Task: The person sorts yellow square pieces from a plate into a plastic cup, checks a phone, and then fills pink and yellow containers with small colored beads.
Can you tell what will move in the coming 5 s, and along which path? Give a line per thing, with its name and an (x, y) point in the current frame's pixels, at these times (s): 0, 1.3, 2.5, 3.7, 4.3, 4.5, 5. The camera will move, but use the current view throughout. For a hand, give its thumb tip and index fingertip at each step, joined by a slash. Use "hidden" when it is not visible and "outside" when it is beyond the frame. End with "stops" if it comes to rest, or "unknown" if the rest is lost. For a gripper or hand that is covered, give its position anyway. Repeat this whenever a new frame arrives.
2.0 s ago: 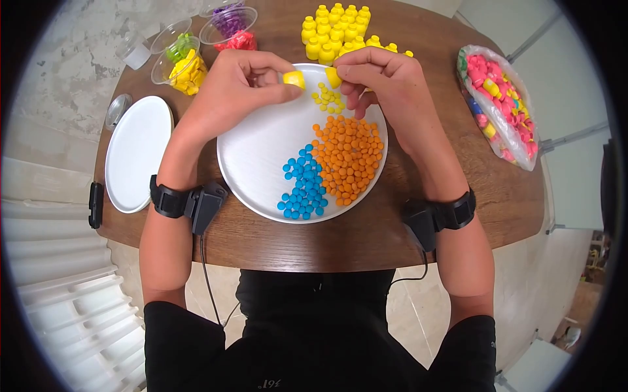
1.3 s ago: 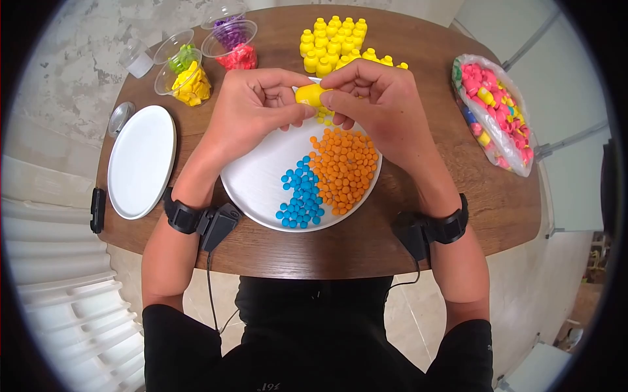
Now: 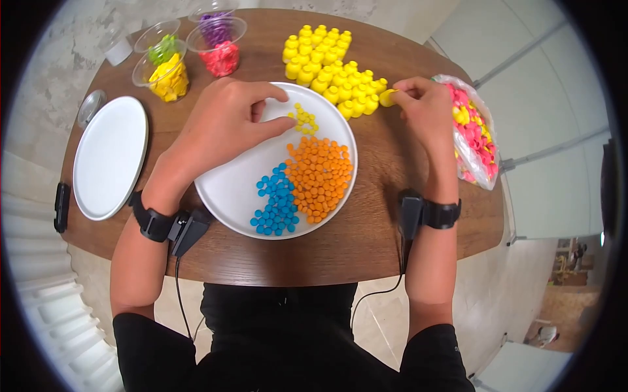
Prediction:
yellow bottle body: (386, 99) (280, 114) (255, 82) (213, 155) (218, 158) (213, 150) (252, 143)
yellow bottle cap: (394, 95) (284, 110) (309, 102) (348, 104) (358, 106) (360, 102) (364, 101)
bunch of green beads: hidden (301, 109) (265, 77) (216, 150) (234, 154) stops
left hand: (283, 121)/(279, 100) (290, 132)/(300, 104) (262, 94)/(266, 78) (209, 166)/(209, 142) (201, 161)/(208, 141) (195, 147)/(204, 128) (244, 156)/(243, 136)
right hand: (391, 97)/(392, 92) (308, 110)/(307, 102) (318, 101)/(320, 96) (335, 94)/(334, 83) (338, 91)/(337, 81) (337, 89)/(338, 75) (340, 94)/(339, 84)

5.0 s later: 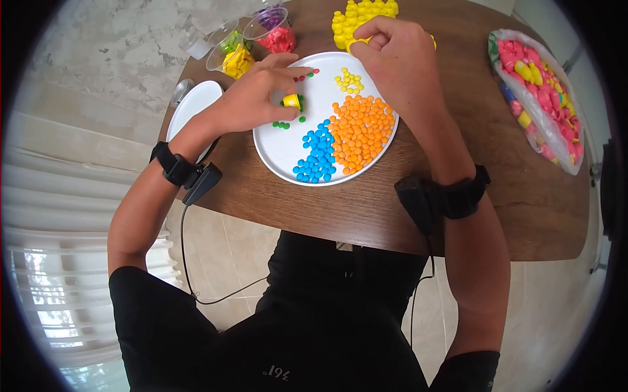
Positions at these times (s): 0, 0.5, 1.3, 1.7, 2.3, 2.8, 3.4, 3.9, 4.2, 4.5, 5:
yellow bottle body: (291, 102) (296, 112) (294, 103) (291, 107) (324, 66) (311, 63) (295, 68) (303, 65) (302, 67) (305, 65) (307, 65)
left hand: (292, 115)/(294, 100) (290, 123)/(285, 113) (291, 115)/(294, 103) (290, 121)/(293, 112) (327, 81)/(329, 74) (316, 79)/(311, 73) (302, 76)/(290, 66) (303, 74)/(293, 66) (304, 76)/(295, 69) (306, 73)/(297, 67) (309, 74)/(299, 67)
right hand: (358, 48)/(362, 41) (348, 54)/(354, 44) (352, 57)/(357, 51) (348, 68)/(355, 69) (547, 56)/(552, 72) (398, 41)/(399, 39) (342, 113)/(336, 106) (329, 129)/(322, 123) (326, 136)/(316, 126) (305, 155)/(297, 139) (303, 170)/(291, 158)

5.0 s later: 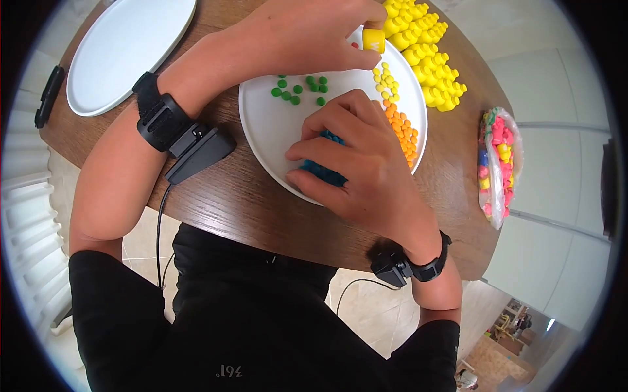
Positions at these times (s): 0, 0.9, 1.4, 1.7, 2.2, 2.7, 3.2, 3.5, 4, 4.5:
yellow bottle body: (373, 41) (373, 40) (370, 38) (366, 44) (382, 60) (391, 88) (391, 96) (391, 103) (393, 103) (395, 78)
left hand: (370, 54)/(355, 32) (369, 51)/(356, 30) (371, 50)/(359, 27) (360, 58)/(366, 33) (373, 77)/(374, 54) (384, 110)/(389, 91) (382, 119)/(391, 97) (378, 124)/(390, 100) (382, 123)/(390, 101) (389, 102)/(390, 86)
right hand: (304, 174)/(299, 157) (352, 148)/(350, 137) (387, 125)/(387, 117) (423, 112)/(426, 110) (401, 107)/(406, 110) (402, 111)/(403, 113) (411, 113)/(401, 109) (412, 120)/(401, 114) (414, 122)/(405, 118) (424, 121)/(415, 119)

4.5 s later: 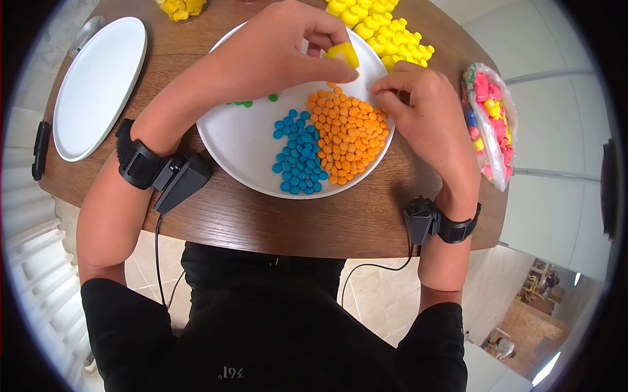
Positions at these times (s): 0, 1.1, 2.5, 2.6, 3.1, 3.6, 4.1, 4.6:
yellow bottle body: (342, 56) (324, 82) (336, 97) (336, 98) (328, 75) (323, 66) (347, 58) (483, 78)
bunch of yellow beads: hidden (343, 76) (363, 89) stops
left hand: (342, 81)/(340, 65) (308, 89)/(323, 66) (320, 112)/(353, 75) (322, 112)/(355, 75) (309, 86)/(323, 64) (308, 84)/(313, 63) (331, 80)/(338, 51) (344, 73)/(348, 47)
right hand: (388, 92)/(380, 92) (363, 88)/(355, 62) (404, 89)/(384, 75) (407, 86)/(387, 74) (404, 85)/(383, 79) (406, 89)/(384, 82) (385, 71)/(379, 60) (485, 73)/(483, 70)

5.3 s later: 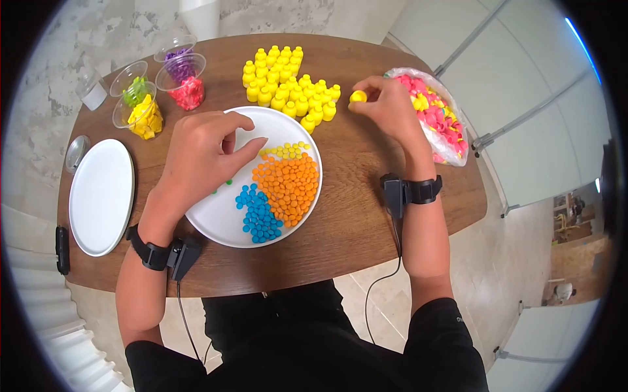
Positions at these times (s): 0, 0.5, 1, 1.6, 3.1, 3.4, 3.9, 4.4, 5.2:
yellow bottle body: (358, 97) (354, 120) (357, 126) (357, 126) (357, 126) (356, 128) (373, 114) (335, 96) (335, 96)
yellow bottle cap: hidden hidden hidden hidden (361, 121) (362, 125) (382, 110) (338, 89) (338, 89)
yellow bottle body: (307, 125) (307, 125) (307, 125) (307, 125) (307, 125) (307, 125) (307, 125) (307, 125) (288, 149)
yellow bottle cap: (310, 119) (310, 119) (310, 119) (310, 119) (310, 119) (310, 119) (310, 119) (310, 119) (298, 142)
left hand: (251, 141)/(245, 129) (240, 139)/(222, 141) (235, 139)/(218, 143) (239, 132)/(225, 137) (233, 136)/(220, 139) (236, 137)/(221, 140) (233, 132)/(218, 138) (235, 133)/(219, 139) (276, 171)/(275, 139)
right hand: (359, 101)/(363, 89) (353, 129)/(355, 119) (447, 109)/(449, 116) (436, 125)/(438, 129) (363, 118)/(359, 115) (362, 125)/(359, 121) (374, 122)/(375, 115) (359, 97)/(358, 86) (301, 145)/(300, 136)

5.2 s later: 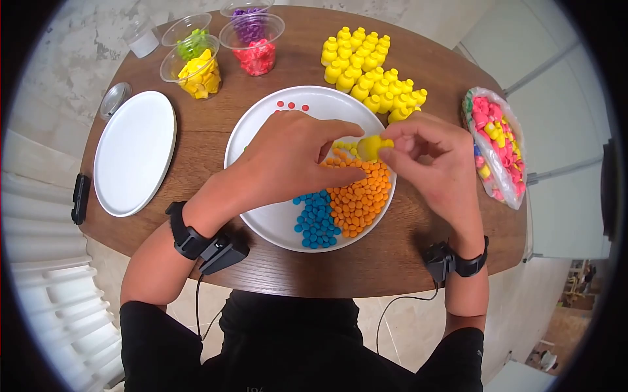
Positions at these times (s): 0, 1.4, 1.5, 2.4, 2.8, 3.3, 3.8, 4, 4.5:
yellow bottle body: (367, 149) (339, 118) (330, 108) (290, 220) (309, 189) (332, 150) (334, 156) (336, 150) (501, 121)
yellow bottle cap: (383, 145) (404, 116) (410, 108) (404, 111) (410, 114) (368, 141) (353, 157) (360, 152) (511, 121)
small bunch of blue beads: hidden (341, 115) (333, 105) hidden hidden (293, 227) stops
left hand: (348, 171)/(355, 134) (333, 144)/(343, 115) (327, 134)/(339, 103) (278, 221)/(286, 208) (278, 211)/(294, 204) (328, 167)/(332, 146) (331, 170)/(333, 152) (339, 167)/(343, 147) (308, 126)/(309, 108)
right hand: (386, 150)/(388, 140) (407, 122)/(407, 107) (412, 116)/(413, 104) (410, 114)/(409, 102) (420, 115)/(423, 113) (380, 146)/(374, 134) (355, 171)/(355, 152) (356, 161)/(364, 141) (505, 115)/(510, 116)

